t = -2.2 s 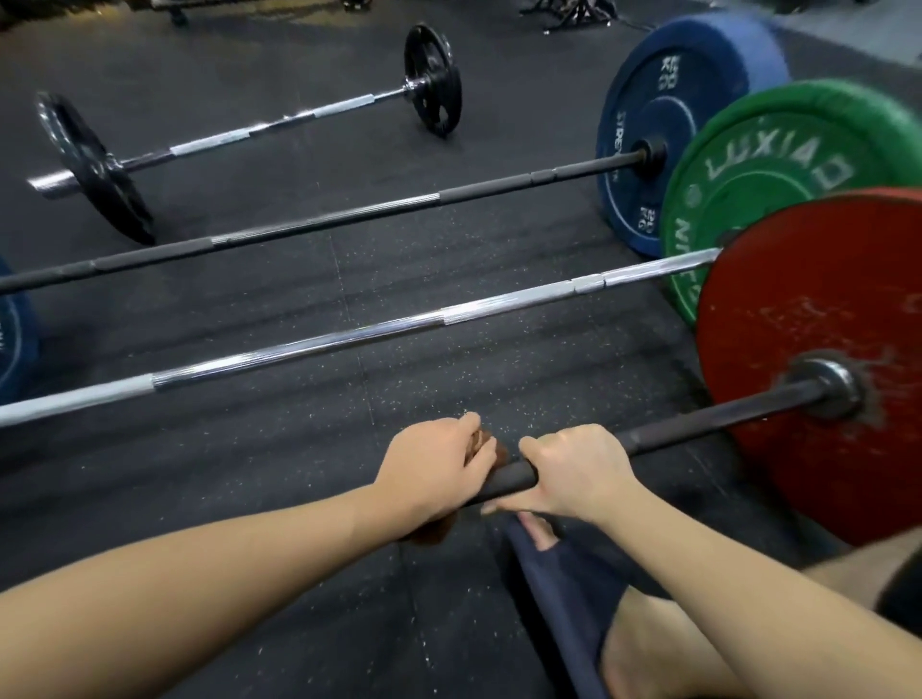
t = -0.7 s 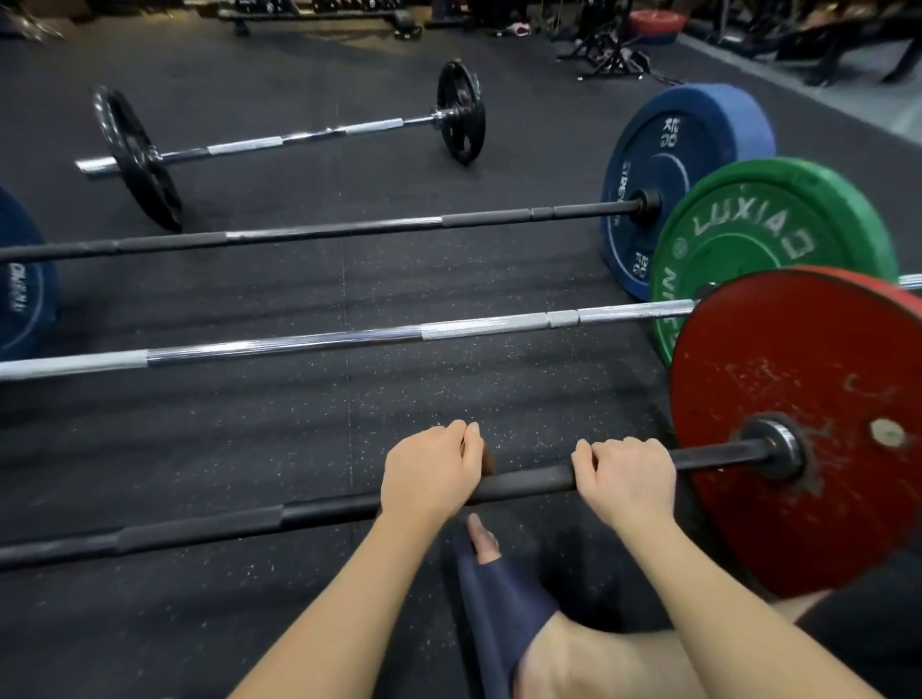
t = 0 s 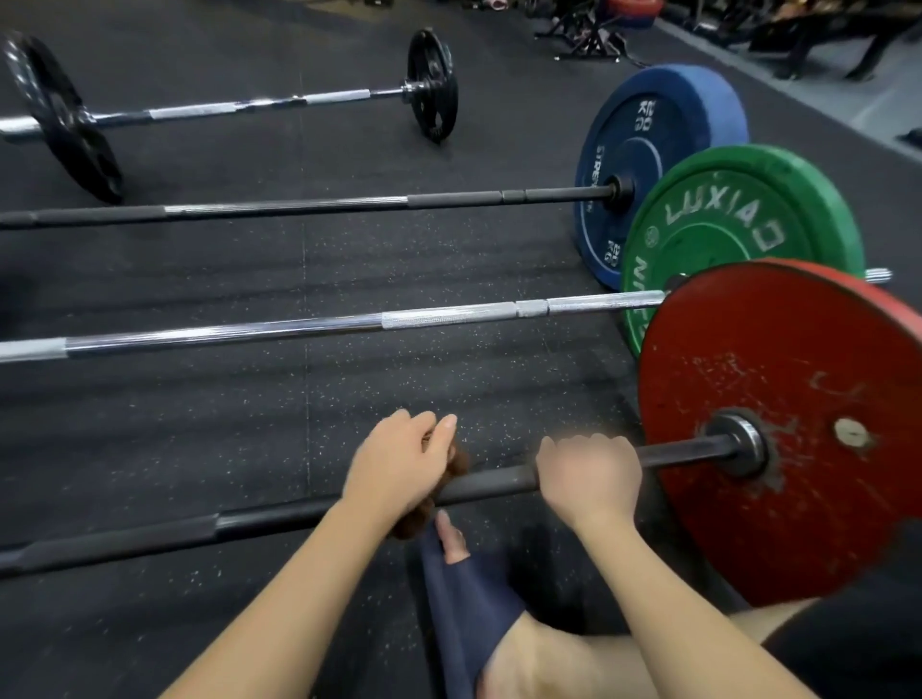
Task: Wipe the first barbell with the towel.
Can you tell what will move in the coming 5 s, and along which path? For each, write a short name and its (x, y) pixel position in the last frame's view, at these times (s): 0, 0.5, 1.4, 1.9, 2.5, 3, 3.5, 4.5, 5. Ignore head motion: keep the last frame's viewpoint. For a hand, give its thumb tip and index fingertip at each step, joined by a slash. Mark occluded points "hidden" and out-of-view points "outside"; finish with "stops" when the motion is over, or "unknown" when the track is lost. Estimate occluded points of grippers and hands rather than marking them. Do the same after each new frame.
brown towel: (432, 487) (479, 498) (490, 468) (498, 454) (514, 463) (563, 458) (553, 444) (559, 458) (559, 454)
left hand: (448, 418)/(424, 455) (487, 420)/(472, 434) (502, 406)/(486, 432) (508, 411)/(489, 432) (526, 420)/(501, 433) (578, 416)/(544, 421) (563, 433)/(538, 438) (555, 384)/(547, 409) (510, 419)/(491, 448)
right hand: (553, 434)/(571, 479) (510, 478)/(568, 478) (526, 491)/(565, 469) (594, 465)/(588, 451) (598, 467)/(617, 422) (594, 467)/(623, 446) (599, 469)/(622, 449) (539, 472)/(561, 412) (559, 455)/(560, 413)

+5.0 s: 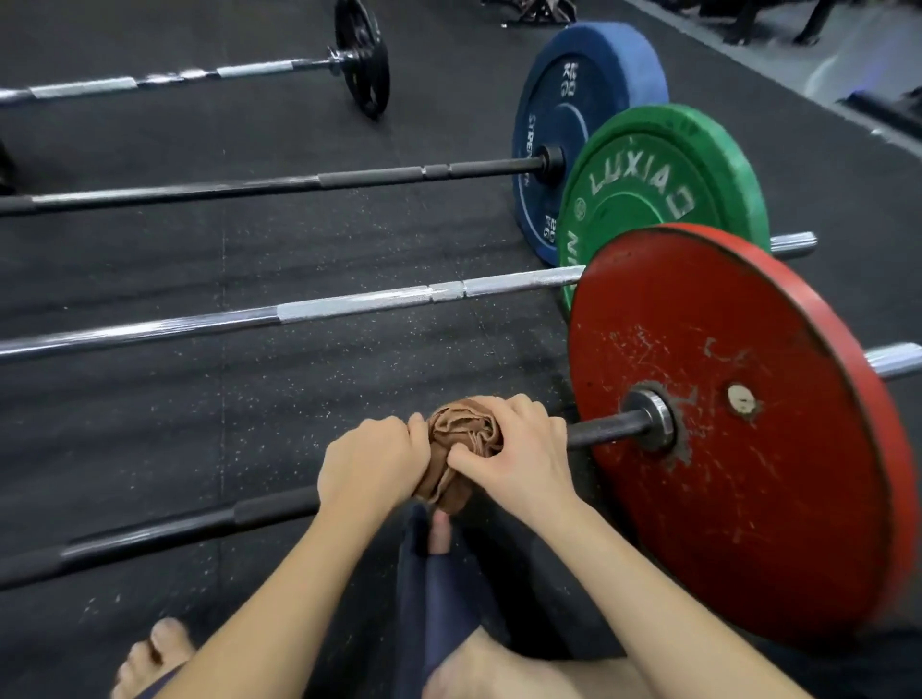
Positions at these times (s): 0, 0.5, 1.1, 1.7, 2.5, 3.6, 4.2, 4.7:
brown towel: (461, 447) (456, 450) (514, 438) (591, 389) (637, 434) (635, 446) (626, 475) (589, 419)
left hand: (412, 412)/(400, 443) (409, 413)/(404, 447) (414, 414)/(404, 455) (424, 411)/(409, 458) (417, 415)/(409, 458) (412, 423)/(406, 465) stops
right hand: (456, 449)/(466, 401) (463, 450)/(452, 401) (516, 430)/(516, 409) (604, 419)/(592, 371) (640, 463)/(678, 444) (603, 478)/(662, 462) (619, 473)/(649, 443) (582, 432)/(604, 381)

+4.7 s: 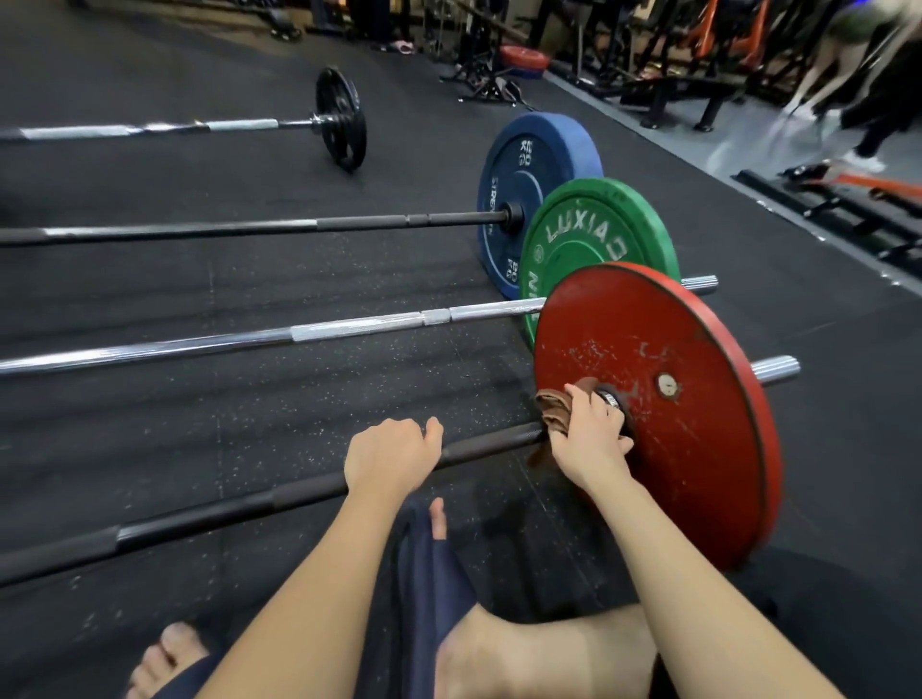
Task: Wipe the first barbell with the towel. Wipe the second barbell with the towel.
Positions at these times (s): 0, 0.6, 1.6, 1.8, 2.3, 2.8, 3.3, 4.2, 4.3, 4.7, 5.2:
brown towel: (559, 414) (516, 365) (509, 407) (523, 387) (564, 276) (559, 296) (544, 311) (525, 315) (527, 313) (504, 321) (463, 313)
left hand: (427, 418)/(409, 458) (438, 429)/(416, 456) (489, 443)/(466, 485) (479, 413)/(454, 437) (417, 273)/(401, 256) (419, 307)/(393, 331) (415, 303)/(393, 335) (421, 309)/(395, 321) (422, 311)/(395, 318) (418, 316)/(398, 329) (410, 311)/(395, 320)
right hand: (554, 423)/(569, 384) (534, 352)/(541, 335) (517, 402)/(522, 385) (524, 376)/(531, 353) (558, 269)/(565, 259) (575, 288)/(573, 266) (547, 295)/(549, 292) (538, 309)/(539, 286) (542, 307)/(547, 283) (518, 319)/(512, 297) (478, 309)/(475, 303)

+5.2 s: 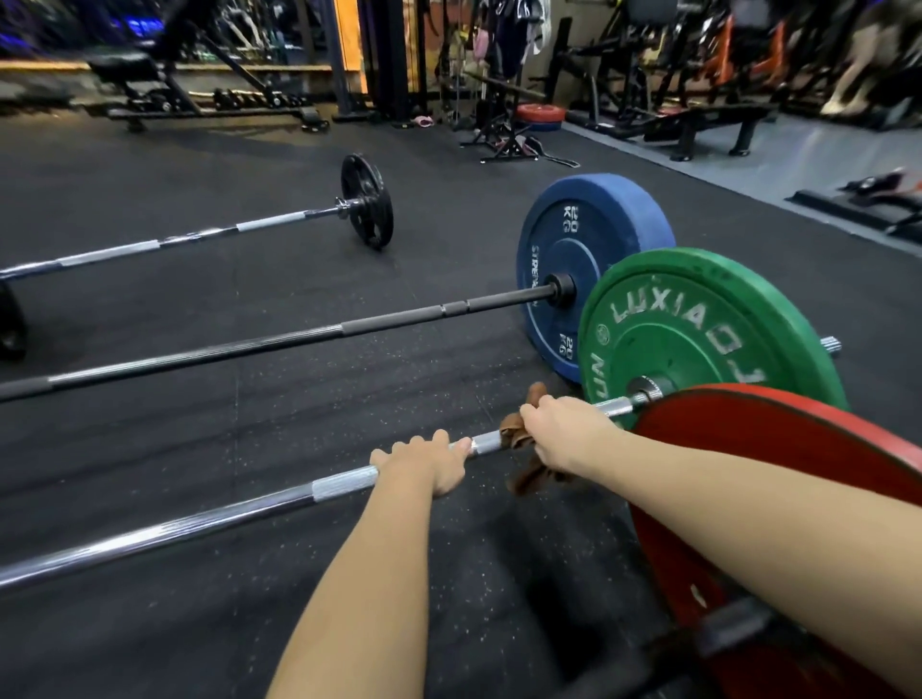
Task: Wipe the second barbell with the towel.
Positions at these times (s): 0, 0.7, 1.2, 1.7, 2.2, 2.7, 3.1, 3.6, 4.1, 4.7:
brown towel: (524, 435) (514, 439) (509, 445) (483, 449) (487, 449) (459, 462) (384, 477) (360, 483) (361, 486) (342, 481)
left hand: (458, 440)/(439, 446) (454, 437)/(436, 442) (453, 439)/(437, 445) (363, 454)/(337, 489) (351, 455)/(340, 466) (285, 466)/(277, 487) (266, 480)/(256, 501) (258, 485)/(252, 494) (258, 488)/(256, 500) (340, 506)/(305, 449)
right hand: (544, 430)/(538, 419) (533, 435)/(523, 419) (528, 453)/(513, 427) (500, 450)/(487, 431) (502, 454)/(486, 430) (466, 458)/(443, 434) (393, 476)/(372, 453) (367, 492)/(354, 464) (359, 493)/(354, 464) (353, 503)/(332, 440)

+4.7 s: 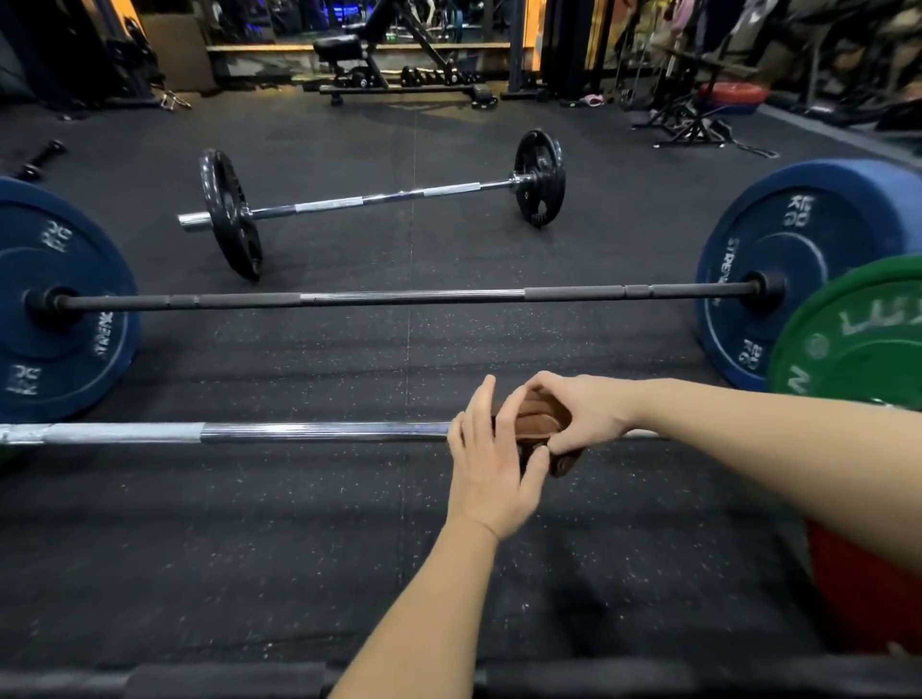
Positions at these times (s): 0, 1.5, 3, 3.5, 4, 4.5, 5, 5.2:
brown towel: (540, 427) (466, 413) (457, 418) (462, 429) (401, 416) (320, 415) (363, 423) (302, 416)
left hand: (541, 447)/(516, 390) (495, 413)/(462, 412) (498, 412)/(460, 412) (481, 421)/(463, 402) (406, 385)/(390, 389) (329, 391)/(305, 394) (381, 427)/(356, 411) (312, 409)/(288, 397)
right hand: (547, 449)/(527, 389) (606, 433)/(604, 430) (617, 435)/(605, 433) (625, 443)/(605, 437) (428, 453)/(434, 421) (422, 442)/(449, 429) stops

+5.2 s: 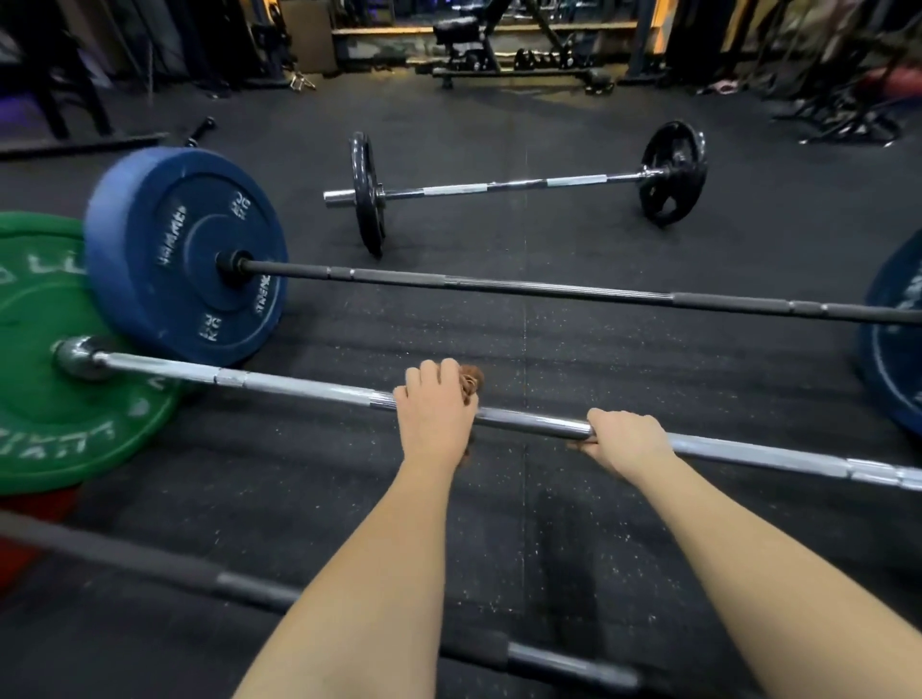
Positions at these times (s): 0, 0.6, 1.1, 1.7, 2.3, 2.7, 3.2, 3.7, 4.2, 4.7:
brown towel: (461, 395) (464, 409) (462, 393) (473, 413) (458, 405) (354, 388) (327, 386) (347, 393) (304, 386) (335, 391)
left hand: (471, 389)/(450, 375) (476, 410)/(461, 386) (482, 409)/(467, 396) (493, 398)/(472, 385) (474, 398)/(447, 384) (364, 357)/(340, 347) (340, 361)/(317, 349) (365, 379)/(337, 363) (311, 361)/(281, 359) (346, 379)/(315, 368)
right hand: (570, 436)/(598, 431) (572, 432)/(593, 430) (486, 444)/(519, 421) (503, 419)/(518, 426) (506, 423)/(519, 423) (507, 421)/(521, 421) (506, 420)/(519, 421) (471, 425)/(522, 425) (398, 372)/(415, 394) (410, 375)/(415, 387)

